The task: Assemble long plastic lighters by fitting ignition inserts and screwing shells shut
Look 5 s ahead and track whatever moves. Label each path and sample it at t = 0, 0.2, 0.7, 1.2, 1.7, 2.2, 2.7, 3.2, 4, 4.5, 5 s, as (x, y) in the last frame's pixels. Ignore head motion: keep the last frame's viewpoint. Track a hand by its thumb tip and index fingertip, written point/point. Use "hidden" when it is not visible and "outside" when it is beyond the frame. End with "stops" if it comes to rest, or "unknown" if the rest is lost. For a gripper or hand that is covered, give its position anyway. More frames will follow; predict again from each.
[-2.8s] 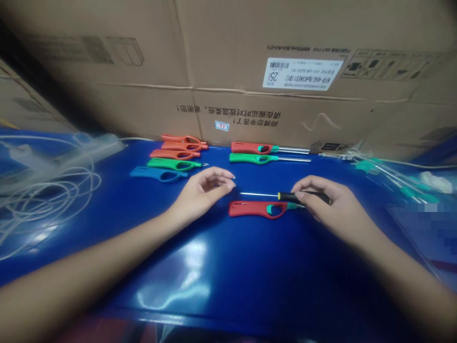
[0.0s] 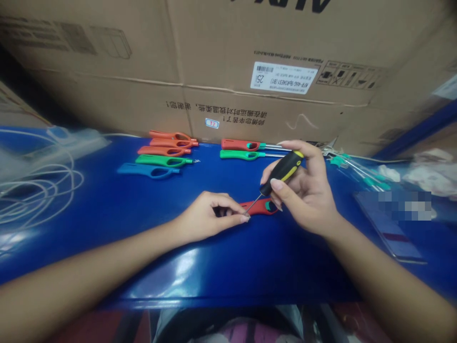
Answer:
black and yellow screwdriver: (275, 179) (277, 176) (272, 186) (269, 187) (268, 189) (268, 187) (267, 184) (269, 187) (268, 184) (263, 184) (264, 187)
left hand: (248, 220)/(249, 217) (245, 223)/(250, 198) (238, 223)/(251, 205) (237, 223)/(249, 206) (239, 224)/(249, 205) (238, 223)/(250, 206) (239, 224)/(250, 206) (245, 226)/(251, 208) (248, 228)/(253, 208) (247, 228)/(254, 208) (246, 227)/(256, 215)
right hand: (273, 181)/(282, 146) (276, 176)/(287, 143) (267, 197)/(275, 167) (266, 199)/(273, 167) (262, 202)/(272, 165) (262, 198)/(270, 165) (262, 197)/(267, 155) (264, 194)/(263, 159) (271, 180)/(262, 151) (267, 188)/(257, 151) (268, 194)/(253, 165)

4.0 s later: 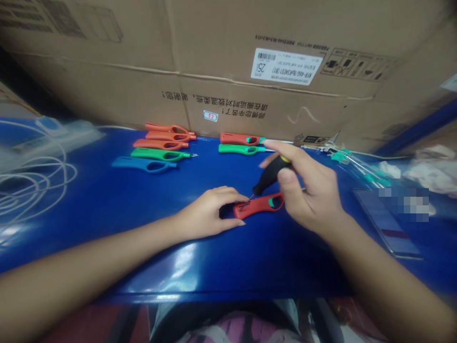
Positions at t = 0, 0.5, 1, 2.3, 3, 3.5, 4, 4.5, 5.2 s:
black and yellow screwdriver: (268, 178) (263, 178) (263, 181) (263, 184) (261, 183) (263, 186) (263, 184) (258, 187) (264, 182)
left hand: (246, 223)/(252, 203) (245, 223)/(253, 203) (244, 222)/(254, 210) stops
right hand: (271, 174)/(263, 144) (266, 182)/(257, 143) (268, 189)/(252, 157) (269, 178)/(254, 158) (267, 184)/(252, 157) (268, 188)/(251, 166) (270, 183)/(253, 157) (266, 189)/(249, 166) (260, 188)/(253, 163)

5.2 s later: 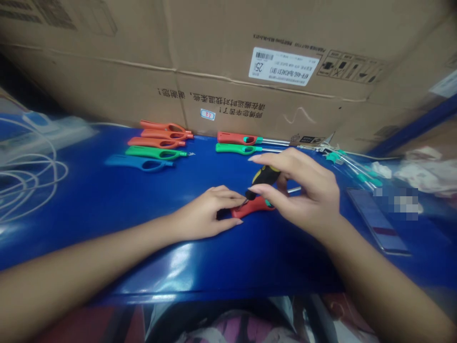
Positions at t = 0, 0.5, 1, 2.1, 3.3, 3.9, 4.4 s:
black and yellow screwdriver: (261, 181) (257, 181) (262, 183) (258, 185) (250, 183) (255, 190) (248, 187)
red long lighter: (263, 203) (260, 204) (263, 204) (262, 203) (262, 203) (253, 209) (257, 205)
left hand: (241, 222)/(249, 209) (242, 223)/(250, 210) (245, 223)/(248, 214) (244, 223)/(250, 214) (243, 223)/(248, 216) (240, 219)/(242, 219) (241, 220)/(247, 218)
right hand: (257, 187)/(250, 161) (267, 182)/(248, 153) (259, 190)/(255, 166) (255, 186)/(245, 158) (264, 185)/(237, 157) (248, 195)/(239, 178) (256, 190)/(237, 165)

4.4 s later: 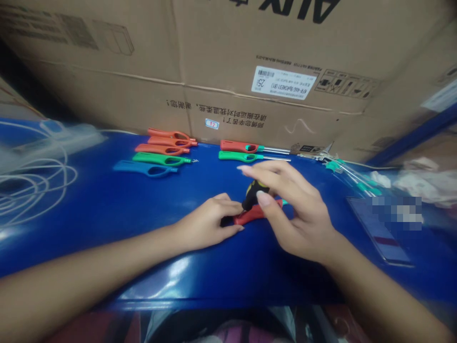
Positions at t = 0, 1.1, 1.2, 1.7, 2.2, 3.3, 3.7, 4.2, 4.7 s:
black and yellow screwdriver: (252, 194) (256, 199) (253, 196) (258, 193) (257, 190) (319, 178) (318, 176) (322, 175) (328, 172)
red long lighter: (259, 212) (259, 212) (255, 214) (259, 211) (262, 210) (251, 178) (251, 151) stops
left hand: (243, 227)/(249, 225) (243, 226)/(245, 226) (243, 227)/(246, 226) (243, 228)/(246, 227) (244, 227)/(246, 227) (228, 180)/(230, 174) (236, 154)/(235, 152) (238, 153)/(233, 148) (232, 159)/(229, 151)
right hand: (260, 197)/(242, 174) (258, 200)/(244, 185) (261, 198)/(237, 182) (253, 199)/(247, 181) (261, 195)/(245, 169) (316, 195)/(310, 187) (321, 192)/(310, 180) (323, 190)/(313, 178) (326, 186)/(320, 176)

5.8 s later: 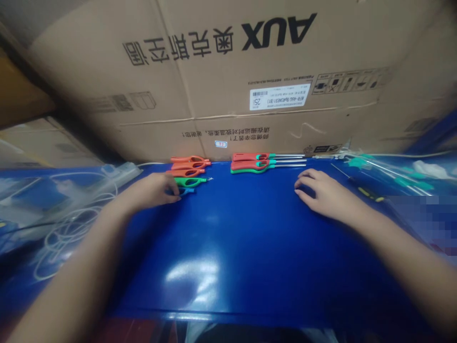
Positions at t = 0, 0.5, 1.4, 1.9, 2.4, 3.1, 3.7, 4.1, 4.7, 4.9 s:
blue lighter shell half: hidden (271, 251) (260, 208) (257, 206) stops
blue lighter shell half: hidden (268, 255) (260, 219) (261, 233) (259, 226) (260, 224) (265, 225) (264, 224) (261, 221) (257, 219)
ignition insert with metal tube and white wires: hidden hidden hidden hidden hidden hidden (382, 166) (374, 158) (357, 140) (318, 160)
right hand: (297, 190)/(295, 190) (278, 231)/(266, 215) (280, 235)/(278, 223) (279, 220)/(274, 216) (276, 217)/(276, 213) (276, 208)/(275, 204) (380, 173)/(386, 167) unknown

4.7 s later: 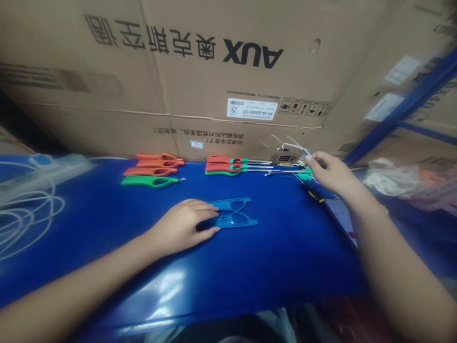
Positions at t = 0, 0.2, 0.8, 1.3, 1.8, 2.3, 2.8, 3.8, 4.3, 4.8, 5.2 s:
ignition insert with metal tube and white wires: (307, 153) (280, 167) (244, 205) (246, 219) (245, 216) (245, 219) (244, 219) (243, 222) (244, 224) stops
left hand: (218, 229)/(221, 218) (213, 228)/(217, 218) (216, 218)/(221, 198) (215, 222)/(226, 214) (216, 221)/(223, 212) (216, 221)/(222, 214) (216, 219)/(223, 215) (218, 221)/(227, 216) (218, 221)/(224, 220) (219, 220)/(224, 221) (219, 223)/(224, 225)
right hand: (305, 159)/(308, 168) (278, 174)/(280, 182) (252, 208)/(248, 210) (244, 223)/(258, 222) (250, 219)/(251, 216) (252, 219)/(252, 223) (251, 219)/(250, 221) (247, 221)/(251, 224) (249, 222)/(255, 227) stops

